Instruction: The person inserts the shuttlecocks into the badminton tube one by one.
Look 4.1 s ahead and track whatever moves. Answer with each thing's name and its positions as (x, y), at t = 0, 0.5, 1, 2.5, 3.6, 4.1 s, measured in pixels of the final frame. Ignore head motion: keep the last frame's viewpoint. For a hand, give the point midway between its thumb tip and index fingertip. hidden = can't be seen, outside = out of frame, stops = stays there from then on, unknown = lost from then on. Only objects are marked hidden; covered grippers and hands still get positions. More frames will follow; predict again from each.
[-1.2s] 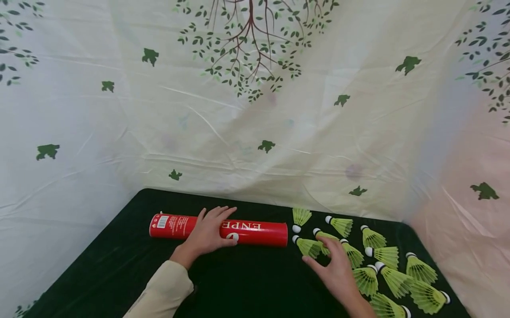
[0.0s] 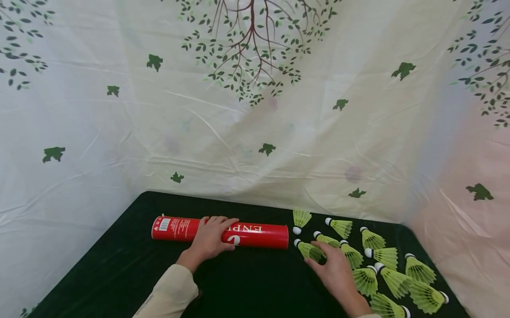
right hand: (309, 250) (310, 250) (318, 246) (304, 241) (296, 247) (305, 251)

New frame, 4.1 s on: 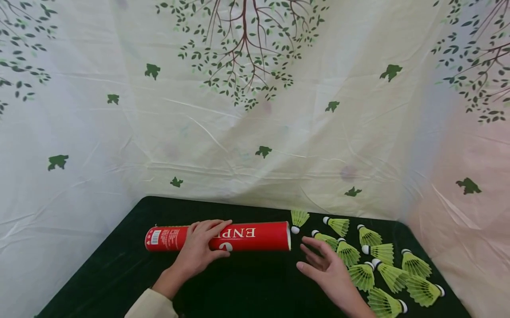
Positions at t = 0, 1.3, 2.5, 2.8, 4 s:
yellow shuttlecock: (324, 240) (324, 240) (324, 241) (325, 240) (309, 239)
right hand: (301, 248) (333, 235) (324, 241) (325, 240) (317, 231)

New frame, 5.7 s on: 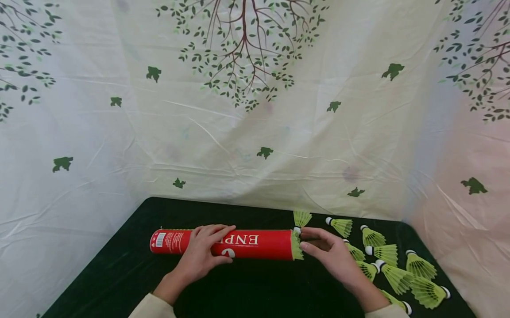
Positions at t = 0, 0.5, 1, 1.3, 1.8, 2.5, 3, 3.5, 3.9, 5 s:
red badminton tube: hidden (222, 243) (220, 242) (220, 242) (219, 241) (208, 255) (208, 257) (214, 247) (217, 241) (210, 246)
yellow shuttlecock: (301, 219) (301, 219) (301, 219) (301, 219) (301, 219) (301, 219) (301, 219) (290, 228) (290, 222) (274, 243)
right hand: (301, 237) (297, 238) (293, 241) (294, 242) (311, 243) (312, 237) (315, 225) (313, 224) (310, 215) (309, 237)

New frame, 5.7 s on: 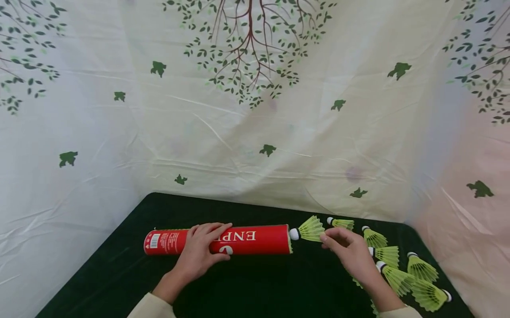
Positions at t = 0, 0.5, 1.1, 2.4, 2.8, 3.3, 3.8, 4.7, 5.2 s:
yellow shuttlecock: (308, 231) (296, 239) (294, 243) (293, 245) hidden hidden hidden hidden hidden
right hand: (322, 235) (305, 250) (305, 240) (298, 244) (296, 242) (304, 253) (337, 245) (384, 294) (386, 305)

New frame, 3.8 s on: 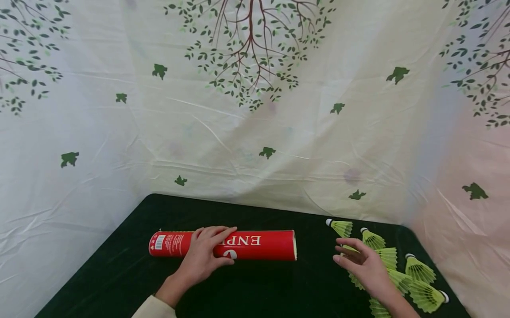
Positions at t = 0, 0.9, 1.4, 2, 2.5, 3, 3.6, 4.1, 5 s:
yellow shuttlecock: (380, 309) (380, 309) (380, 309) (386, 304) (377, 290) (351, 259) (316, 236) (312, 243) (304, 254)
right hand: (336, 246) (382, 294) (384, 304) (381, 299) (375, 284) (351, 249) (326, 223) (324, 230) (308, 247)

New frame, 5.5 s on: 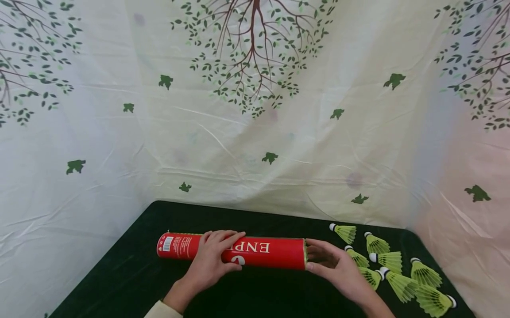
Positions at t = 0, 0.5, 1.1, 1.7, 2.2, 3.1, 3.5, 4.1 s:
right hand: (307, 251) (307, 252) (306, 255) (305, 256) (302, 257) (322, 267) (357, 271) (369, 277)

